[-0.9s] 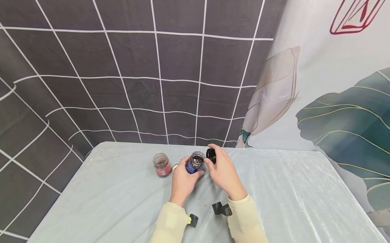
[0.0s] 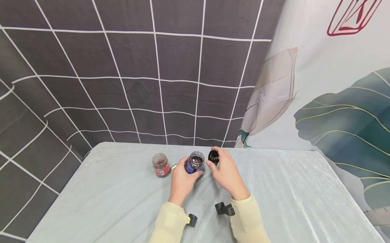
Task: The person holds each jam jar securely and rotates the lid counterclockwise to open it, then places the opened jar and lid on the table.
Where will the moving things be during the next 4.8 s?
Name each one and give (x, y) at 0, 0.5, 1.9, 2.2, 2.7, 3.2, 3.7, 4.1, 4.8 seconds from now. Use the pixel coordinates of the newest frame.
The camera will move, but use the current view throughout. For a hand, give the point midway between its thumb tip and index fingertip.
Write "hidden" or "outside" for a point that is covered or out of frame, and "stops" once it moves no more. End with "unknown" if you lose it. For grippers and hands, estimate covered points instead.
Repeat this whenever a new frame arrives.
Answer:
black jar lid with white lining: (213, 157) (214, 159) (214, 161) (213, 161) (214, 163) (214, 163) (214, 164) stops
right hand: (212, 155) (212, 158) (213, 161) (212, 162) (212, 162) (212, 162) (212, 164) stops

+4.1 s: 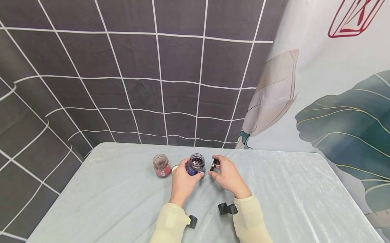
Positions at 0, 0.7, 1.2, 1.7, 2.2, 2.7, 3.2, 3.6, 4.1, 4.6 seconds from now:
black jar lid with white lining: (215, 165) (214, 167) (213, 169) (212, 170) (212, 171) stops
right hand: (213, 166) (213, 167) (214, 169) (213, 170) (214, 171) (214, 172) stops

